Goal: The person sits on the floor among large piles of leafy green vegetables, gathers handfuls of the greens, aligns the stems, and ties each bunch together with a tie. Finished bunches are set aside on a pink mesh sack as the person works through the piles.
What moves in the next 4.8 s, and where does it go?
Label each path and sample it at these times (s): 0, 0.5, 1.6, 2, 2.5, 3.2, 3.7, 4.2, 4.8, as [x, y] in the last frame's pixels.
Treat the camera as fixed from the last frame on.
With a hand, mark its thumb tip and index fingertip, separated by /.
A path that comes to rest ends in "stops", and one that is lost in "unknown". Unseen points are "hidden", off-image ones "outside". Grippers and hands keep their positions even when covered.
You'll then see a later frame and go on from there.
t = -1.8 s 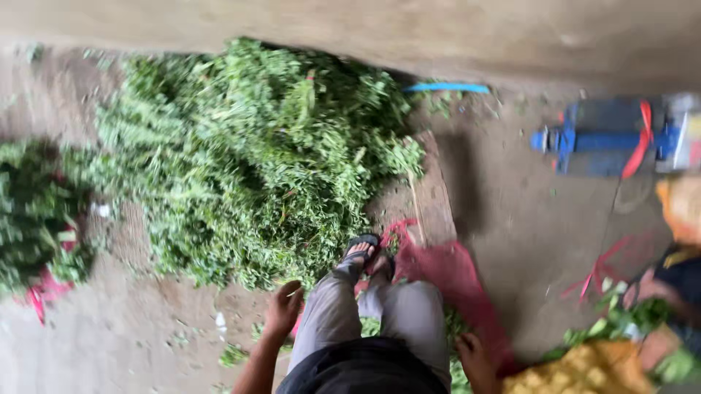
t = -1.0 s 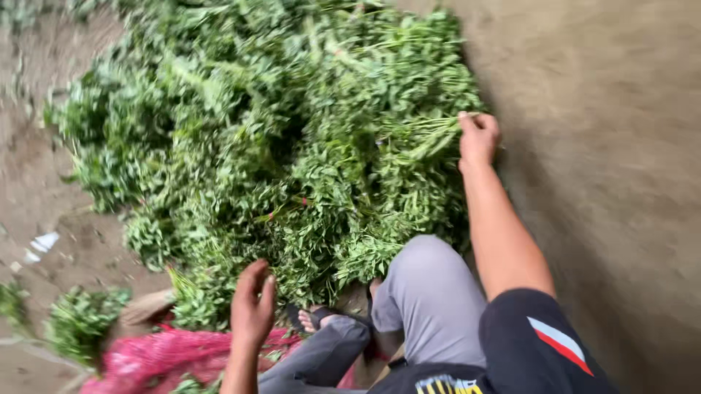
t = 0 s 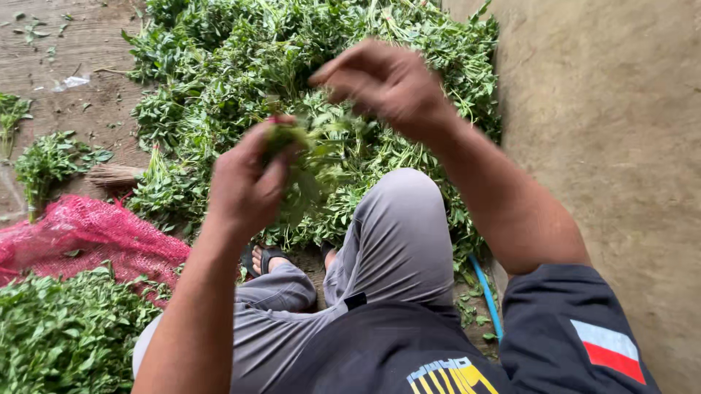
bunch of greens with red tie: [301, 164] [173, 147] [205, 194] [220, 194] [223, 199] [220, 216] [234, 222] stops
bunch of greens with purple tie: hidden [429, 141] [253, 153] [245, 179] [236, 185] [226, 205] [243, 215] [249, 210] [243, 211]
left hand: [288, 147]/[295, 120] [91, 119]/[126, 110] [175, 145]/[183, 138] [207, 150]/[216, 139] [230, 157]/[230, 146] [230, 166]/[235, 163] [248, 171]/[248, 169] [237, 161]/[243, 162] [250, 169]/[256, 165]
right hand: [356, 87]/[351, 89] [449, 96]/[458, 91] [218, 124]/[228, 118] [222, 154]/[219, 141] [230, 149]/[229, 141] [252, 126]/[251, 132] [256, 119]/[255, 120] [263, 165]/[256, 159] [257, 157]/[261, 148]

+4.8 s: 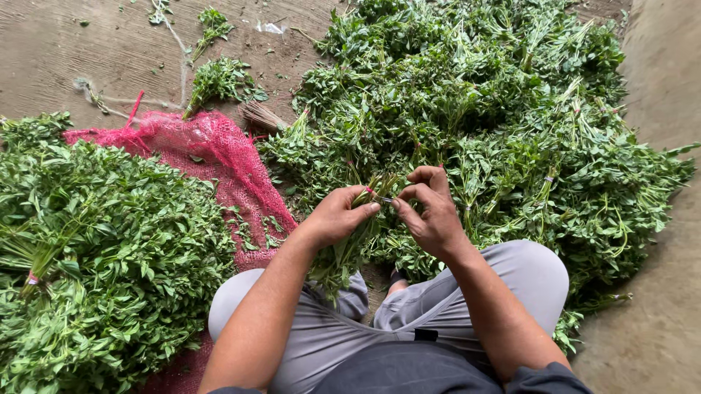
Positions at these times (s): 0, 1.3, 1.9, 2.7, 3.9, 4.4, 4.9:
bunch of greens with red tie: [342, 243] [348, 250] [354, 246] [344, 238] [315, 208] [356, 181] [337, 200]
bunch of greens with purple tie: [353, 241] [360, 246] [363, 243] [352, 236] [319, 211] [356, 181] [337, 200]
left hand: [377, 207]/[381, 204] [375, 209]/[376, 203] [382, 205]/[381, 196] [358, 200]/[353, 189] [362, 213]/[359, 208] [403, 184]/[404, 175] [373, 200]/[379, 193]
right hand: [396, 206]/[403, 200] [438, 183]/[434, 155] [427, 111]/[423, 84] [389, 196]/[374, 168] [374, 205]/[355, 172] [416, 169]/[415, 176] [404, 194]/[397, 182]

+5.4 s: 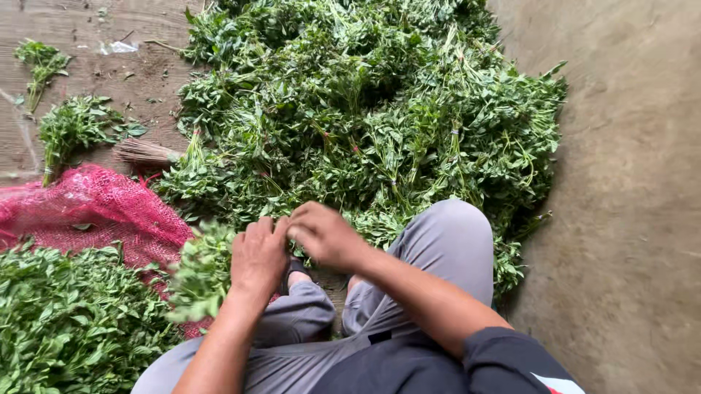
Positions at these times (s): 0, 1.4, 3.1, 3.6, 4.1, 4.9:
bunch of greens with red tie: [214, 266] [84, 163] stops
bunch of greens with purple tie: [214, 266] [84, 163] stops
small tied bunch of greens: [71, 126] [71, 126] [62, 81] hidden hidden hidden
thick bunch of greens with pale stems: [192, 175] [192, 175] [192, 175] [192, 175] [192, 175] [291, 109]
slim bunch of greens with purple tie: hidden [355, 160] hidden [428, 126] [401, 174] [410, 124]
left hand: [282, 238]/[283, 218] [204, 172]/[174, 144] [113, 110]/[95, 101] [284, 170]/[285, 143] [306, 136]/[291, 130] [298, 111]/[272, 107]
right hand: [290, 234]/[287, 229] [390, 191]/[397, 183] unknown

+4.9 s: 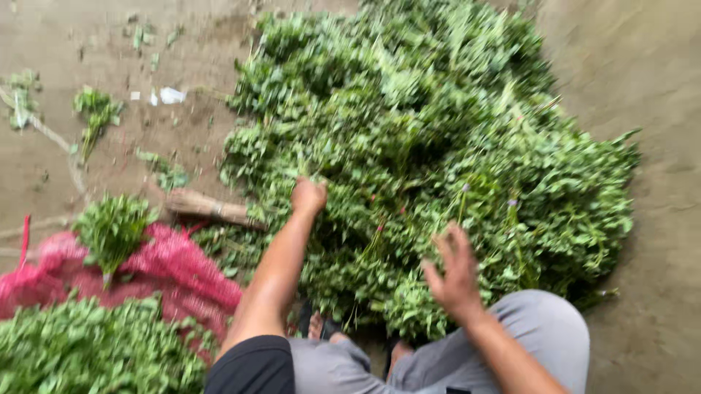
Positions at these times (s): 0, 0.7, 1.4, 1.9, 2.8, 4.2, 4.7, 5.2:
thick bunch of greens with pale stems: [323, 202] [348, 284] [351, 335] [324, 277] [305, 277] [251, 229] [272, 238] [261, 225]
left hand: [328, 178]/[300, 172] [330, 240]/[323, 222] [317, 256]/[327, 258] [260, 218]/[269, 223] [215, 222]/[236, 231] [165, 215]/[184, 225] [195, 202]/[203, 224] [180, 209]/[201, 201]
right hand: [429, 260]/[442, 232] [348, 254]/[335, 227] [333, 272]/[329, 252] [365, 360]/[374, 330] [394, 334]/[402, 304] [388, 343]/[381, 327] [315, 284]/[323, 288] [332, 277]/[331, 257]

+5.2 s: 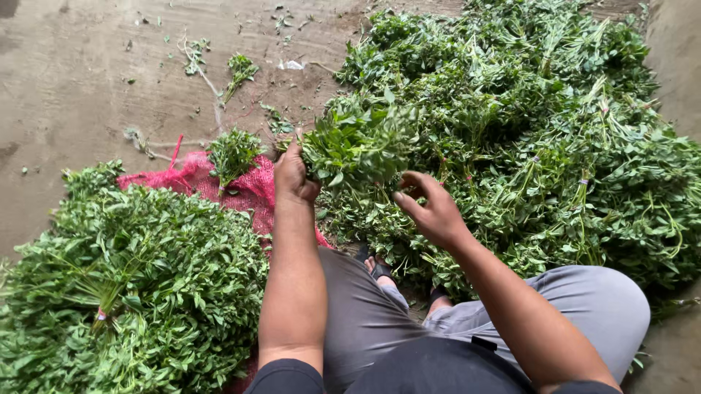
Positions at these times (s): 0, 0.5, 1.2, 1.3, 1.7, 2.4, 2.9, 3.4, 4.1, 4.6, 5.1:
thick bunch of greens with pale stems: [353, 146] [356, 153] [244, 126] stops
slim bunch of greens with purple tie: [524, 184] [524, 184] [553, 183] [551, 181] [510, 202] [404, 153] [394, 157] [398, 170] [444, 208] [451, 217] [443, 228]
slim bunch of greens with pale tie: hidden hidden hidden hidden hidden hidden [596, 164] [515, 204] [457, 217] [459, 226] [447, 236]
left hand: [297, 129]/[310, 130] [304, 126]/[304, 145] [389, 152]/[387, 137] [416, 156]/[414, 145] [461, 175]/[460, 158] [402, 134]/[399, 115] [383, 124]/[381, 106] [376, 126]/[378, 115] [455, 190]/[465, 171] [466, 204]/[477, 182] [462, 210]/[469, 201]
right hand: [397, 199]/[398, 189] [437, 265]/[441, 258] [533, 166]/[548, 166] [528, 164]/[549, 161] [539, 193]/[540, 189] [544, 218]/[529, 205] [671, 148]/[671, 140] [558, 193]/[554, 181] [466, 185]/[466, 169] [471, 189]/[476, 190] [471, 195]/[476, 195]

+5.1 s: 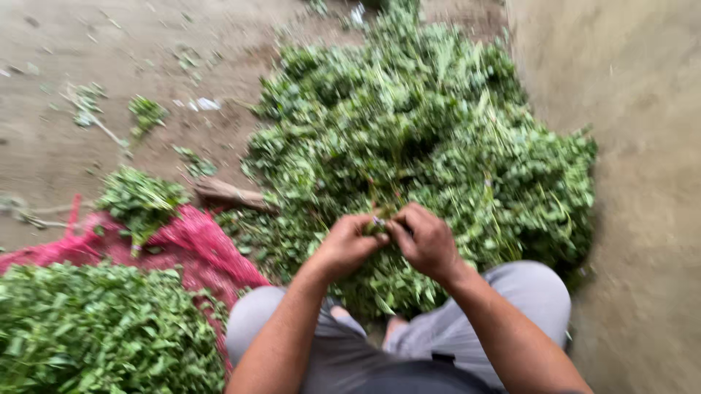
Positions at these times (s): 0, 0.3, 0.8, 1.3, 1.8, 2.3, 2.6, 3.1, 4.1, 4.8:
slim bunch of greens with purple tie: [367, 268] [365, 267] [369, 253] [353, 252] [347, 242] [355, 254] [355, 253] [357, 248] [347, 245] [316, 212]
slim bunch of greens with pale tie: [378, 268] [373, 267] [377, 252] [364, 252] [356, 242] [364, 253] [362, 252] [363, 246] [353, 244] [316, 212]
left hand: [387, 239]/[392, 229] [385, 245]/[382, 240] [395, 213]/[392, 210] [370, 217]/[372, 215] [358, 206]/[358, 210] [370, 229]/[373, 220] [369, 232]/[372, 224] [373, 227]/[378, 215] [364, 213]/[361, 212] [376, 224]/[377, 215]
right hand: [391, 225]/[396, 223] [421, 182]/[427, 191] [400, 212]/[396, 214] [387, 219]/[383, 210] [409, 212]/[402, 213] [379, 220]/[373, 201] [363, 218]/[357, 205] [370, 212]/[364, 200] [387, 236]/[378, 225] [432, 209]/[405, 187]

